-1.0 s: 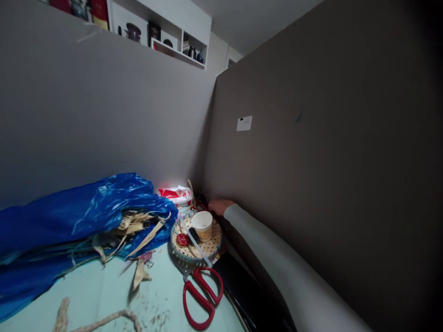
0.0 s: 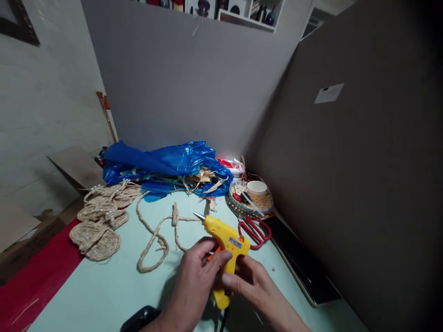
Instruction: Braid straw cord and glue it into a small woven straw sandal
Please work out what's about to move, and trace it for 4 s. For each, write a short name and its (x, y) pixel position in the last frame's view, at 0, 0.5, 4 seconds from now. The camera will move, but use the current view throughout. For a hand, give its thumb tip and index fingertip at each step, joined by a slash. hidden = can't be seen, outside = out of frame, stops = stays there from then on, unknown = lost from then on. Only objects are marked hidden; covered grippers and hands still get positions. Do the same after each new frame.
yellow hot glue gun: (227, 243) (247, 201) (230, 230)
braided straw cord with a coiled end: (175, 216) (175, 216) (178, 246)
left hand: (229, 249)/(234, 253) (161, 217)/(163, 217) (186, 238)/(183, 247)
right hand: (221, 276)/(214, 261) (244, 209)/(241, 210) (217, 245)/(213, 234)

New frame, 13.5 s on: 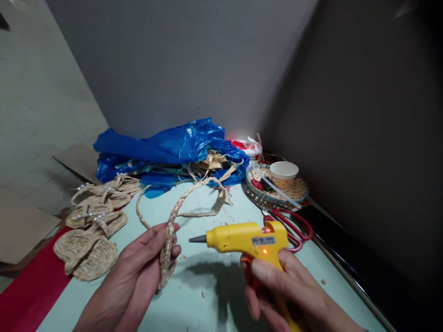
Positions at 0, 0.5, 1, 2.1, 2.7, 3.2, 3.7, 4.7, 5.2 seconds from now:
yellow hot glue gun: (259, 244) (239, 254) (251, 264) stops
braided straw cord with a coiled end: (167, 254) (165, 244) (183, 267) (176, 272) (182, 276) (183, 278) (186, 277) (183, 260) (201, 235)
left hand: (170, 232)/(170, 226) (171, 243)/(163, 226) (200, 263)/(195, 264) (187, 245)/(183, 241) (197, 257)/(192, 250) (195, 244)/(189, 247) unknown
right hand: (243, 258)/(249, 318) (237, 248)/(250, 315) (212, 250)/(208, 244) (217, 262)/(214, 291) (206, 277)/(199, 300) (203, 279)/(193, 297) (202, 280)/(190, 290) (179, 276)/(184, 262) (213, 253)/(209, 251)

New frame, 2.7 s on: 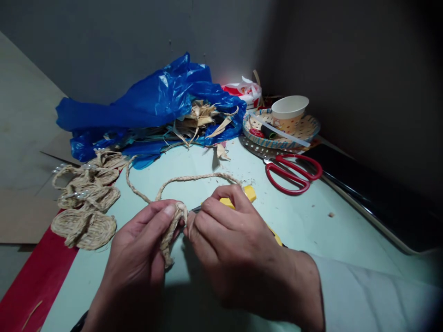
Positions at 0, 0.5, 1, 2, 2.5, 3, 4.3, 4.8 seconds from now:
braided straw cord with a coiled end: (172, 234) (174, 236) (176, 235) (172, 220) (189, 192) (176, 224) (173, 246) (174, 231)
left hand: (188, 215)/(182, 209) (184, 202)/(179, 207) unknown
right hand: (199, 231)/(195, 252) (194, 234)/(188, 251) (192, 235)/(185, 245) (170, 235)/(177, 221) (205, 207)/(201, 206) (199, 224)/(186, 218) (200, 253)/(183, 261) (188, 240)/(183, 231)

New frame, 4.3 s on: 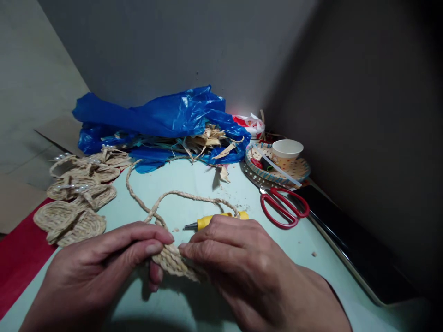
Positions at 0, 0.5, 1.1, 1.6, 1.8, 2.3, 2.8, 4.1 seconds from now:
braided straw cord with a coiled end: (173, 261) (175, 245) (180, 247) (182, 242) (183, 243) (179, 251) (174, 263) (168, 282)
left hand: (163, 236)/(166, 239) (167, 234)/(174, 233) (167, 255)/(185, 235) (183, 248)/(193, 235) (176, 258)/(182, 233) (165, 262)/(176, 236) (153, 269)/(162, 250) (158, 277)/(175, 271)
right hand: (198, 272)/(181, 277) (187, 257)/(183, 246) (187, 259)/(185, 250) (191, 248)/(187, 239) (193, 251)/(191, 236) (189, 275)/(186, 212) (221, 199)/(217, 187) (184, 287)/(175, 280)

